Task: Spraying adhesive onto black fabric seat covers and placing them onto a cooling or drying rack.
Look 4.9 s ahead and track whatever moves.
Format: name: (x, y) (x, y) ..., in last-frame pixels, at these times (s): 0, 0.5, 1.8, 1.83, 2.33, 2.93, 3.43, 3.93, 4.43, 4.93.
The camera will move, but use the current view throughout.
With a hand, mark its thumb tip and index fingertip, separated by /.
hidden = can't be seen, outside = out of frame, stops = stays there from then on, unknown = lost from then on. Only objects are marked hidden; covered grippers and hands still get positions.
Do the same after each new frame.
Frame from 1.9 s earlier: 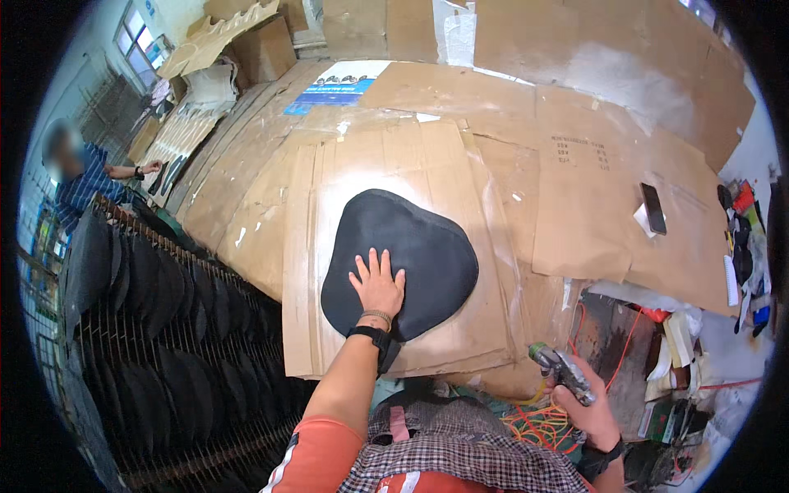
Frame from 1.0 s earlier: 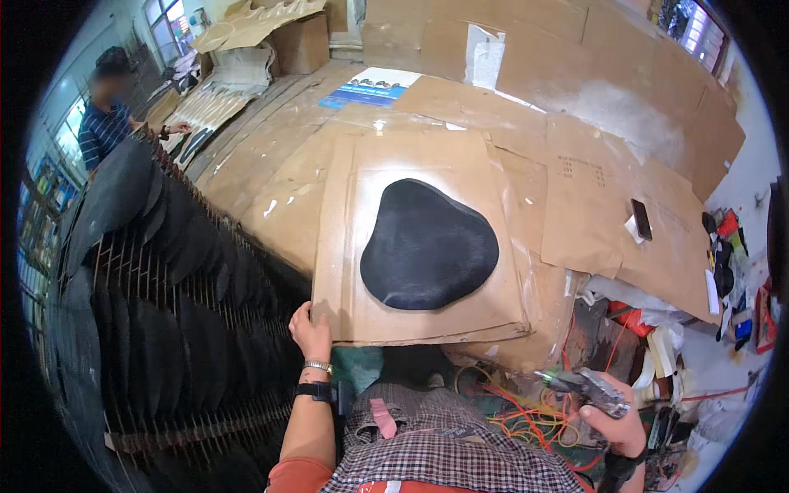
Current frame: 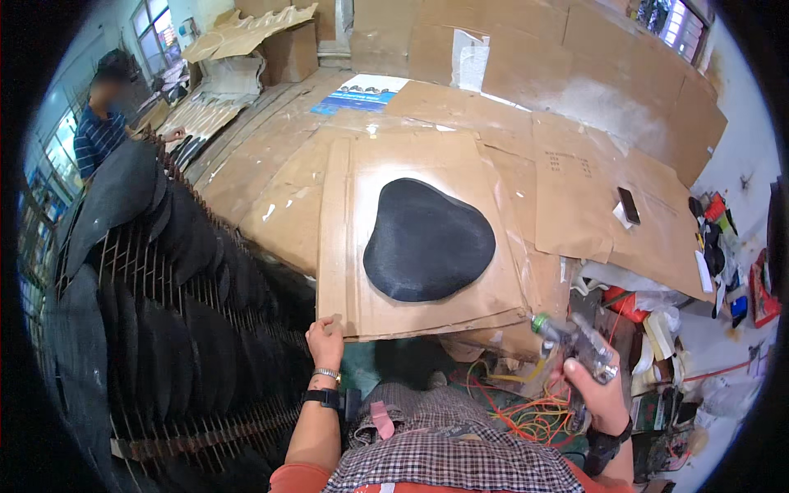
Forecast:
metal spray gun: (582, 344) (607, 344) (605, 285) (607, 292) (623, 284) (625, 293) (529, 301) (460, 244) (458, 241) (561, 279)
black fabric seat cover: (427, 242) (427, 242) (427, 242) (427, 242) (426, 240) (424, 239) (431, 232) (444, 178) (343, 81) (252, 233)
left hand: (336, 327)/(331, 323) (336, 330)/(333, 324) (374, 310)/(368, 307) (376, 304)/(369, 300) (382, 294)/(377, 293) (386, 287)/(373, 284) (411, 253)/(397, 250) (414, 146)/(414, 147) (253, 30)/(258, 23) (136, 257)/(138, 239)
right hand: (568, 363)/(567, 333) (605, 353)/(603, 352) (607, 303)/(596, 284) (607, 310)/(595, 289) (627, 302)/(618, 295) (624, 312)/(615, 296) (531, 316)/(519, 298) (459, 238)/(452, 245) (459, 235)/(452, 241) (558, 290)/(551, 267)

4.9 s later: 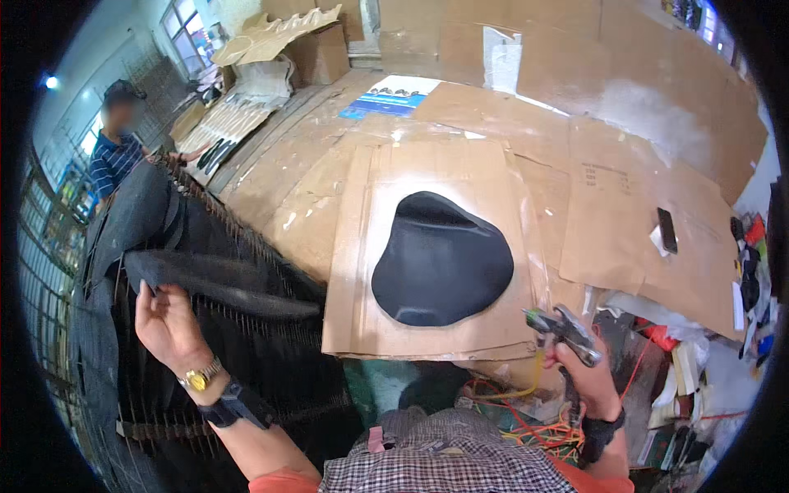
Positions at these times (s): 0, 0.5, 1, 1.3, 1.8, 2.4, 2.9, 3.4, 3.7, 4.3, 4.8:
metal spray gun: (567, 333) (595, 417) (568, 449) (600, 414) (581, 458) (606, 422) (622, 427) (627, 431) (643, 429) (524, 335) (387, 375)
black fabric seat cover: (222, 281) (240, 321) (234, 347) (234, 355) (239, 354) (249, 343) (270, 327) (281, 320) (293, 320) (142, 295) hidden
left hand: (140, 286)/(141, 272) (179, 314)/(180, 297) (180, 330)/(178, 317) (182, 341)/(181, 328) (189, 343)/(186, 330) (202, 340)/(195, 314) (213, 323)/(208, 293) (226, 314)/(221, 284) (231, 313)/(228, 287) unknown
right hand: (560, 346)/(559, 316) (576, 441)/(585, 399) (550, 471)/(563, 426) (588, 430)/(590, 417) (563, 480)/(578, 431) (588, 447)/(602, 399) (604, 452)/(621, 406) (612, 457)/(624, 413) (635, 448)/(646, 406) (534, 355)/(519, 336) (397, 396)/(376, 375)

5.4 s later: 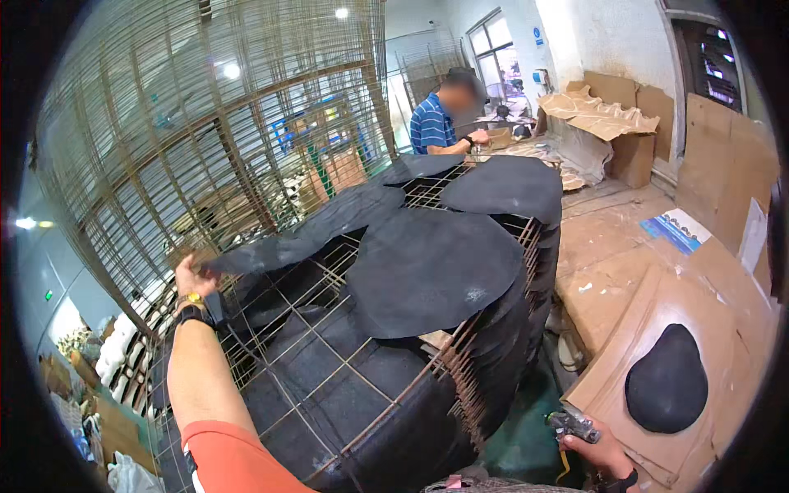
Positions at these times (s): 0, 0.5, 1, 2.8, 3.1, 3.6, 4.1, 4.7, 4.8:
metal spray gun: (573, 428) (618, 441) (685, 478) (593, 448) (588, 454) (631, 458) hidden hidden hidden
black fabric seat cover: (302, 234) hidden hidden (271, 269) (271, 269) (271, 269) hidden hidden hidden
black fabric seat cover: (667, 382) (667, 382) (661, 379) (346, 406) (338, 398) (334, 385) (648, 300) stops
left hand: (192, 256)/(197, 254) (334, 56)/(341, 52) (610, 379)/(606, 376) (213, 387)/(215, 382) (229, 395)/(217, 386) (209, 389)/(209, 380) (512, 351)/(500, 327) (588, 369)/(584, 348) (586, 371)/(583, 351)
right hand: (566, 440)/(566, 429) (611, 455)/(609, 441) (680, 483)/(683, 472) (588, 463)/(582, 449) (587, 467)/(582, 451) (626, 470)/(623, 459) unknown

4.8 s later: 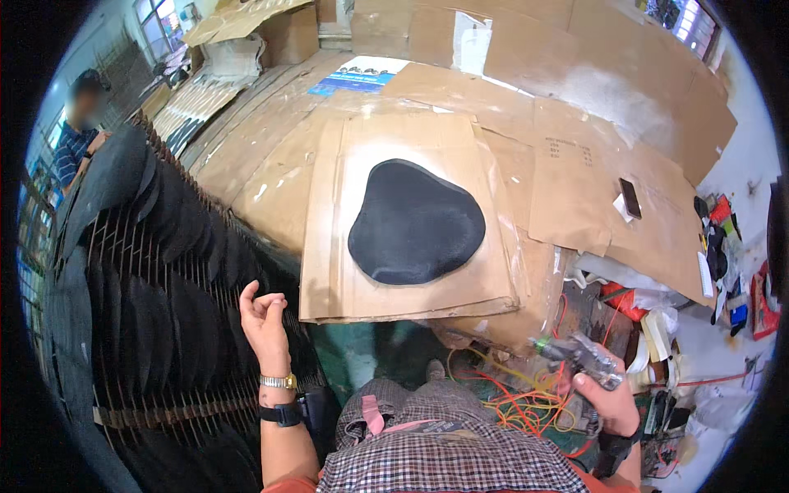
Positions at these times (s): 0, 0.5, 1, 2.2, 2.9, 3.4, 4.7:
metal spray gun: (582, 359) (603, 320) (567, 335) (608, 293) (625, 313) (616, 331) (620, 327)
black fabric seat cover: (414, 223) (414, 223) (414, 223) (414, 223) (424, 221) (422, 222) (384, 167)
right hand: (576, 376)/(574, 341) (598, 335)/(594, 333) (559, 355)/(556, 318) (603, 317)/(597, 284) (618, 332)/(616, 303) (616, 355)/(608, 323) (617, 343)/(609, 315)

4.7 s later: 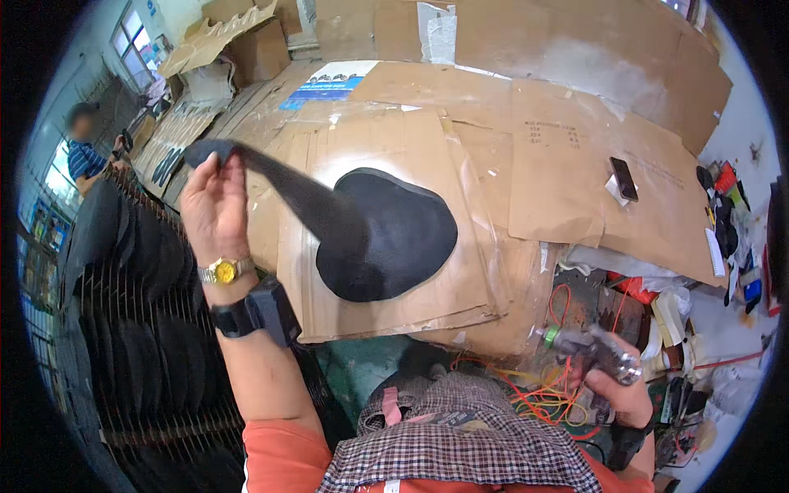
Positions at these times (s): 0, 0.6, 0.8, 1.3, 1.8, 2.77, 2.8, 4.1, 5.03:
metal spray gun: (597, 352) (557, 388) (559, 358) (606, 397) (573, 381) (620, 379) (617, 385) (386, 354) (260, 470)
black fabric seat cover: (302, 197) (228, 319) (233, 325) (226, 335) (237, 331) (251, 325) (251, 324) hidden hidden
left hand: (207, 159)/(210, 152) (163, 305)/(159, 297) (166, 314)/(158, 300) (168, 317)/(161, 304) (171, 326)/(164, 316) (185, 320)/(179, 317) (185, 320)/(179, 316) unknown
right hand: (590, 375)/(586, 335) (544, 420)/(543, 374) (543, 390)/(552, 340) (594, 418)/(605, 378) (558, 413)/(563, 359) (612, 404)/(613, 361) (612, 409)/(612, 365) (401, 371)/(386, 356) (270, 482)/(259, 469)

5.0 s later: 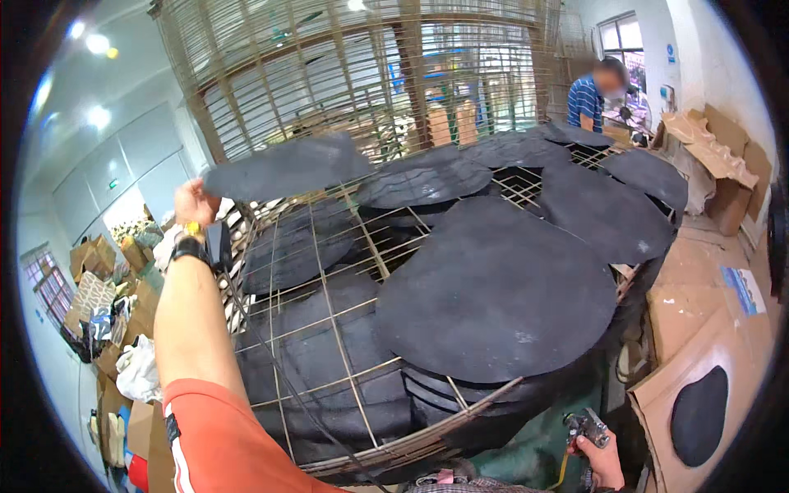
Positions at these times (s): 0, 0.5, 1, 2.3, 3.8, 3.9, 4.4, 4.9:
metal spray gun: (587, 428) (594, 428) (638, 446) (629, 473) (524, 485) (521, 486) (474, 491) outside
black fabric seat cover: (290, 169) (298, 235) stops
black fabric seat cover: (699, 417) (699, 417) (699, 417) (727, 368) (315, 342) (320, 341) (291, 362) (287, 354)
left hand: (207, 176)/(214, 174) (222, 138)/(230, 137) (709, 276)/(710, 272) (738, 319)/(739, 317) (216, 349)/(224, 324) (218, 349)/(223, 325) (212, 349)/(211, 307) (260, 412)/(272, 392)
right hand: (579, 439)/(580, 425) (588, 436)/(587, 425) (631, 451)/(633, 441) (624, 476)/(626, 470) outside/(517, 479) outside/(514, 481) outside/(471, 487) outside

